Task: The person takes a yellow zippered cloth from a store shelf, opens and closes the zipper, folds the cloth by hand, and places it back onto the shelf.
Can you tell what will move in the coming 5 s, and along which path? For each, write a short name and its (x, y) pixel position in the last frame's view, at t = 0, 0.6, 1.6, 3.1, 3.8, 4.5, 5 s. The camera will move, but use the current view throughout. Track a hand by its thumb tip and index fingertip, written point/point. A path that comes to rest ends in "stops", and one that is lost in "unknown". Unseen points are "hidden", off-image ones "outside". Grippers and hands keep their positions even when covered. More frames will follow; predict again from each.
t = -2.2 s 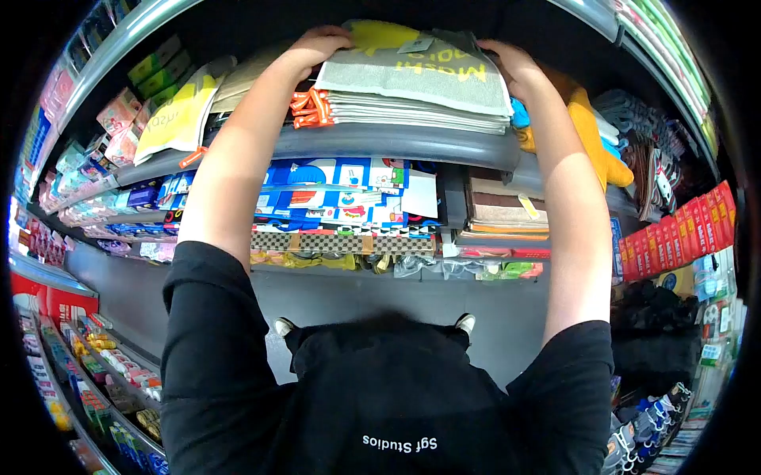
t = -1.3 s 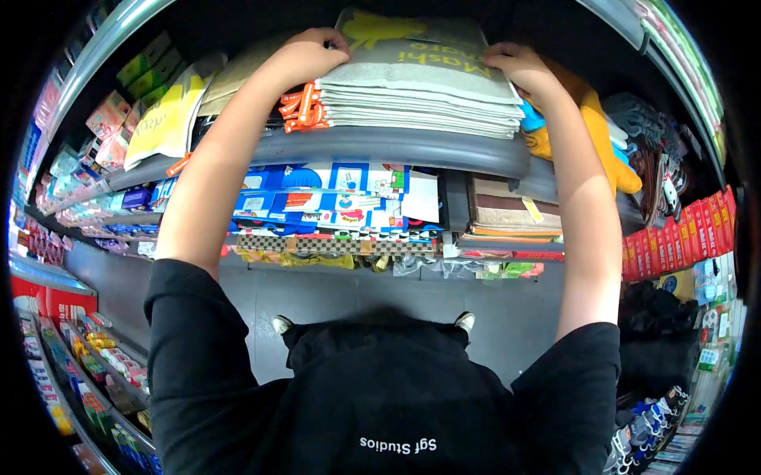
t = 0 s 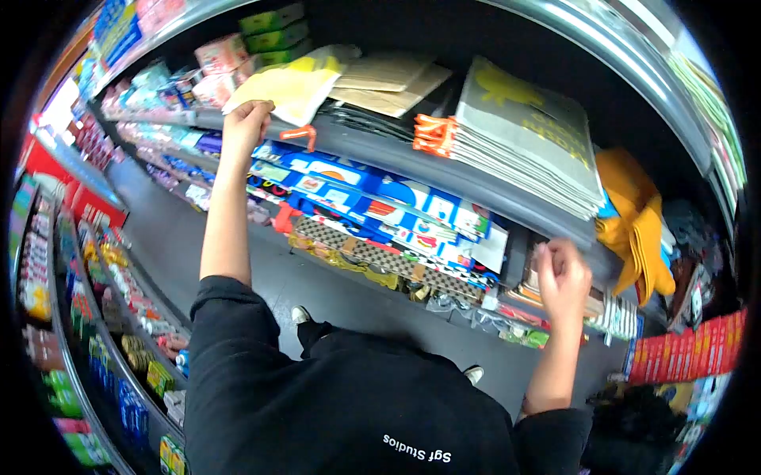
gray towel with yellow print: (291, 87) (297, 83) (511, 131) (529, 136) (528, 117) (536, 124) (535, 117)
left hand: (270, 104)/(273, 112) (231, 95)/(232, 93) (453, 90)/(449, 82) (485, 87)/(485, 76) (490, 79)/(492, 58) (481, 100)/(482, 92) (454, 88)/(447, 79)
right hand: (544, 248)/(551, 253) (507, 293)/(514, 296) (602, 220)/(599, 223) (590, 137)/(585, 131) (582, 126)/(583, 117) (593, 158)/(589, 148) (608, 177)/(613, 177)

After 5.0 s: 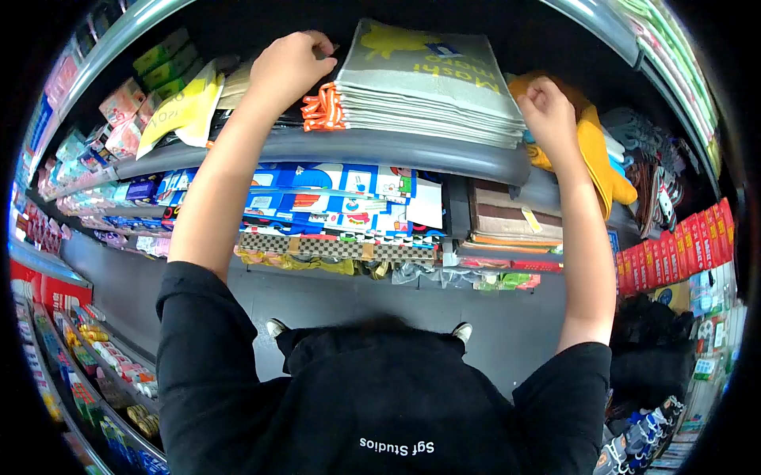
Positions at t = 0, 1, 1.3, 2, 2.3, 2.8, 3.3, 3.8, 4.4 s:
gray towel with yellow print: (183, 110) (199, 106) (197, 106) (345, 69) (344, 71) (351, 72) (419, 65) (420, 68) (425, 66)
left hand: (330, 60)/(322, 53) (139, 132)/(142, 134) (152, 109)/(144, 103) (297, 63)/(296, 56) (285, 65)/(277, 45) (294, 51)/(308, 34) (367, 34)/(372, 23) (357, 46)/(363, 39) (367, 49)/(367, 43)
right hand: (524, 98)/(531, 97) (461, 129)/(472, 134) (466, 137)/(477, 142) (459, 59)/(456, 54) (387, 47)/(407, 49) (397, 41)/(406, 36) (486, 47)/(483, 54) (486, 57)/(478, 50) (497, 68)/(492, 62)

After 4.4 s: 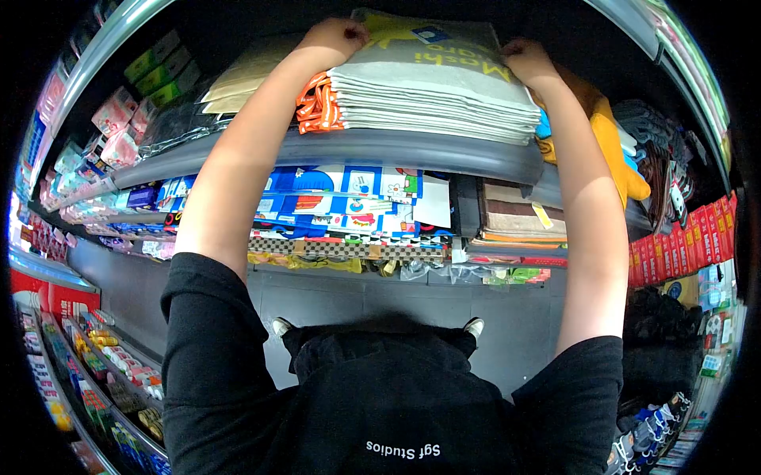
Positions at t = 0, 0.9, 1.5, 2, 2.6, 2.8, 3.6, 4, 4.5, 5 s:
pile of yellow, blue and white cloths: (604, 137) (604, 137) (604, 137) (604, 137) (604, 137) (604, 137) (595, 113) (580, 107) (592, 107) (573, 106)
yellow cloth with red trim: (610, 145) (610, 145) (610, 145) (610, 145) (610, 145) (610, 145) (595, 153) (582, 153) (599, 150) (594, 139)
left hand: (364, 41)/(364, 36) (442, 63)/(423, 45) (431, 67)/(407, 42) (480, 137)/(471, 128) (522, 258)/(512, 254) (504, 296)/(499, 285) (578, 143)/(569, 155) (602, 140)/(594, 134) (616, 141)/(609, 135) (608, 127)/(570, 129)
right hand: (505, 58)/(498, 52) (443, 61)/(456, 43) (444, 67)/(461, 43) (621, 200)/(621, 185) (624, 239)/(619, 236) (630, 228)/(627, 223) (626, 120)/(618, 95) (584, 110)/(575, 101) (608, 109)/(583, 105) (605, 97)/(581, 100)

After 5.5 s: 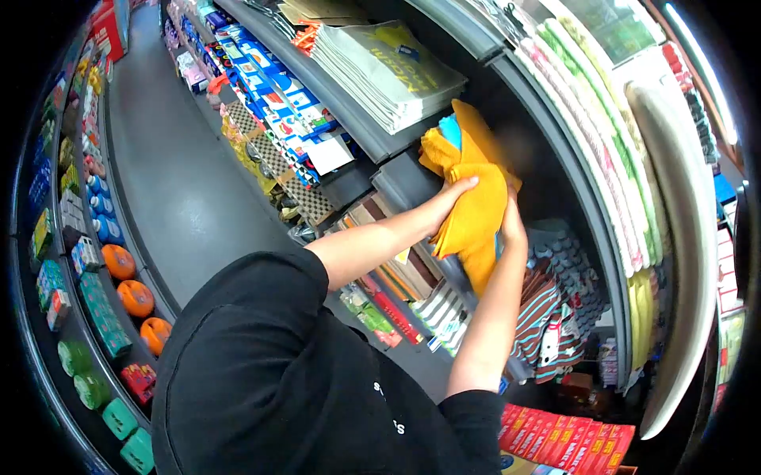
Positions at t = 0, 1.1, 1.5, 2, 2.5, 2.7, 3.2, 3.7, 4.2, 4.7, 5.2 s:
pile of yellow, blue and white cloths: (466, 148) (395, 38) outside (392, 38) (313, 56) stops
yellow cloth with red trim: (476, 208) (400, 100) (360, 42) (383, 51) (338, 31) (345, 43) (281, 169) (347, 233) (355, 333) (349, 331) (341, 323)
left hand: (471, 174)/(486, 183) (389, 64)/(425, 64) (340, 18)/(372, 9) (359, 19)/(361, 17) (316, 38)/(323, 39) (329, 55)/(336, 53) (342, 222)/(339, 219) (374, 274)/(374, 267) (344, 304)/(362, 303) (329, 305)/(346, 301) (285, 270)/(300, 265)
right hand: (509, 182)/(488, 181) (419, 81)/(459, 85) (370, 17)/(414, 25) (423, 32)/(450, 31) (326, 70)/(343, 64) (341, 71)/(356, 71) (370, 208)/(389, 191) (371, 281)/(379, 265) (390, 343)/(392, 333) (389, 348)/(393, 343) (394, 348)/(400, 337)

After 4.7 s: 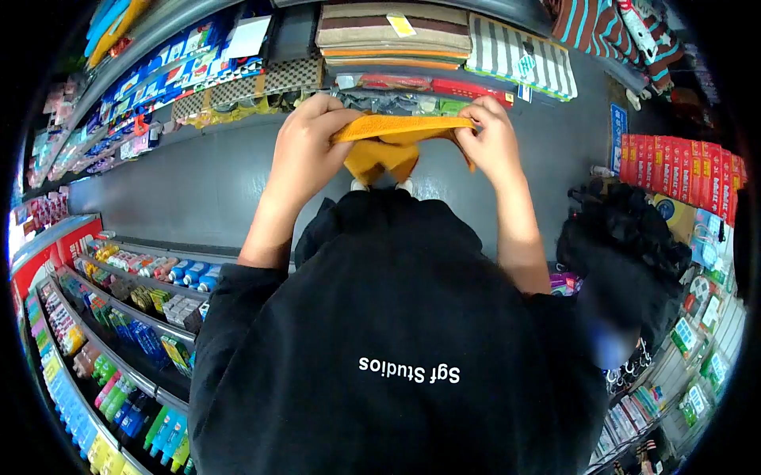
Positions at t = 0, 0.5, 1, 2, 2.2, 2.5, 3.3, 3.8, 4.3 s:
yellow cloth with red trim: (395, 140) (369, 141) (355, 131) (306, 118) (308, 124) (305, 124) (326, 143) (316, 152) (313, 168)
left hand: (343, 134)/(353, 115) (277, 151)/(282, 132) (242, 146)/(244, 134) (178, 112)/(187, 111) (173, 104)/(185, 101) (204, 94)/(214, 88) (320, 97)/(325, 90) (312, 101)/(317, 96) (311, 118)/(319, 110)
right hand: (464, 125)/(463, 115) (455, 118)/(450, 100) (545, 92)/(548, 75) (500, 99)/(500, 107) (494, 93)/(488, 95) (437, 82)/(432, 72) (330, 95)/(332, 89) (319, 107)/(322, 94) (316, 115)/(318, 109)

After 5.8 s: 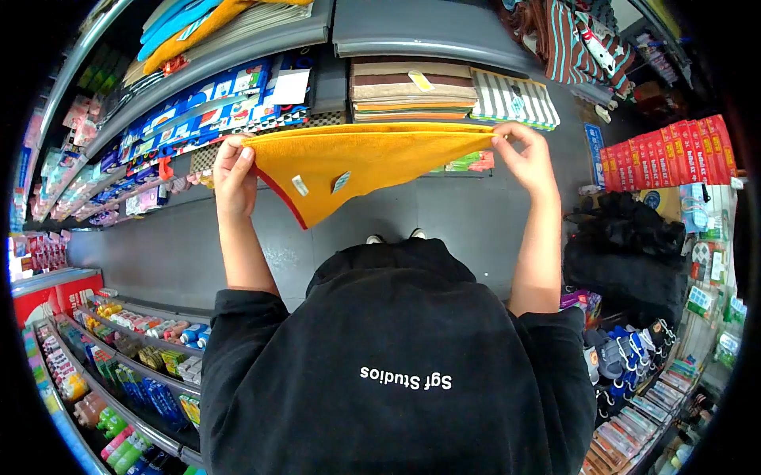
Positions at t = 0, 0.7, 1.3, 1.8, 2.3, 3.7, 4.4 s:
yellow cloth with red trim: (357, 160) (373, 156) (378, 155) (375, 145) (393, 167) (364, 213) (399, 209)
left hand: (244, 150)/(246, 143) (268, 125)/(270, 122) (270, 120)/(277, 115) (267, 117)/(271, 112) (364, 145)/(363, 136) (385, 186)/(382, 174) (396, 203)/(397, 185)
right hand: (495, 139)/(494, 135) (497, 151)/(497, 150) (497, 162)/(495, 155) (507, 141)/(504, 134) (478, 144)/(483, 131) (392, 188)/(394, 179) (412, 187)/(417, 175)

